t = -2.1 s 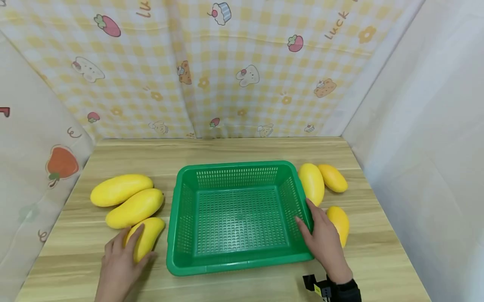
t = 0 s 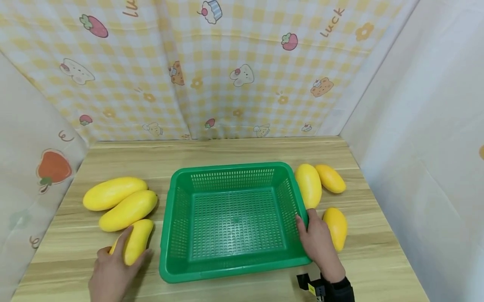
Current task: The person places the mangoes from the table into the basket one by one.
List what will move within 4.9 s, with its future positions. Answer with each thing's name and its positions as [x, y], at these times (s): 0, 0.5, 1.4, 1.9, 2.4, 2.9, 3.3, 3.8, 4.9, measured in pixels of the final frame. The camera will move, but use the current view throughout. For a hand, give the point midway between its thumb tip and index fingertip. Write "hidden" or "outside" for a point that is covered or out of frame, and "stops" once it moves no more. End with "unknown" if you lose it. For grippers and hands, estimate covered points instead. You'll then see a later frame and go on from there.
yellow mango: [134, 241] [134, 237] [157, 206] [177, 193] [198, 189] [210, 187] [215, 188] [214, 192] [211, 197]
left hand: [134, 239] [133, 235] [155, 205] [177, 192] [193, 188] [208, 187] [215, 190] [216, 192] [215, 196]

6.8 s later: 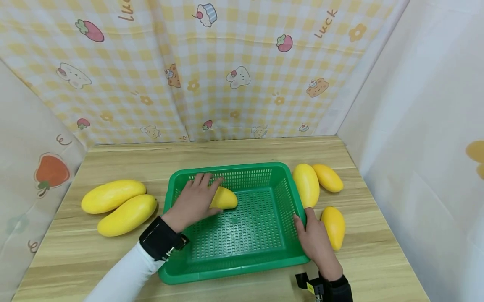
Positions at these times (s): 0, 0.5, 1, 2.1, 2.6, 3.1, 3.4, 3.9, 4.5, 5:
yellow mango: [127, 215] [127, 215] [127, 215] [131, 212] [131, 212] [131, 212] [131, 213] [132, 214] [131, 207] [138, 200]
left hand: [219, 196] [201, 187] [155, 186] [131, 213] [130, 213] [130, 212] [130, 213] [131, 214] [128, 208] [135, 197]

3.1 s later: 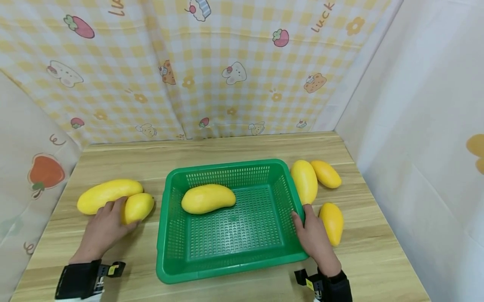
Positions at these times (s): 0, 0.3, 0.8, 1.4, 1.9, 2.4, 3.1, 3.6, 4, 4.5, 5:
yellow mango: [126, 213] [126, 213] [127, 214] [125, 208] [131, 201] [143, 190] [176, 179] [198, 178] [215, 179] [232, 182] [241, 186]
left hand: [127, 212] [127, 213] [127, 214] [124, 208] [131, 197] [143, 186] [175, 174] [200, 175] [217, 177] [236, 181] [246, 185]

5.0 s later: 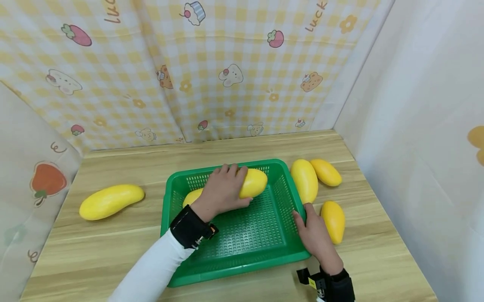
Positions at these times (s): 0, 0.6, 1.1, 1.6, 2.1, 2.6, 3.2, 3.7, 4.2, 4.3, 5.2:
yellow mango: [240, 186] [248, 190] [250, 193] [253, 195] [253, 197] [253, 198] stops
left hand: [246, 185] [255, 188] [259, 192] [262, 194] [264, 196] [262, 197] [262, 200] [262, 198] [258, 199] [254, 197] [174, 175]

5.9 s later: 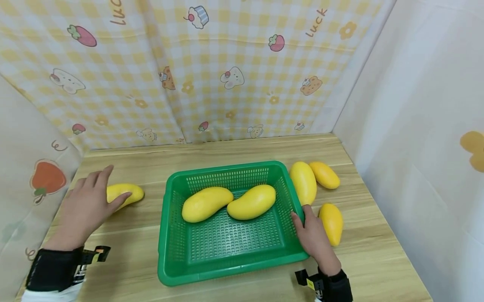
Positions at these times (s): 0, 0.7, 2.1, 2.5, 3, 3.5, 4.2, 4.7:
yellow mango: [112, 199] [111, 199] [112, 198] [111, 199] [119, 185] [130, 177] [179, 180] [200, 187]
left hand: [115, 183] [103, 196] [106, 202] [104, 206] [109, 191] [119, 184] [169, 186] [193, 191]

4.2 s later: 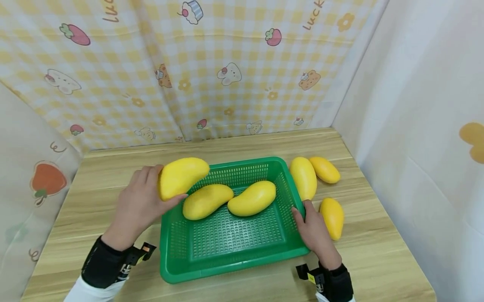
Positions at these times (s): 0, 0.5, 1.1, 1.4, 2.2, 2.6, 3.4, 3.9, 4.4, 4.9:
yellow mango: [178, 179] [199, 185] [211, 199] [213, 206] [215, 217] [214, 219] stops
left hand: [168, 185] [193, 189] [205, 202] [208, 210] [211, 220] [210, 222] [211, 226] stops

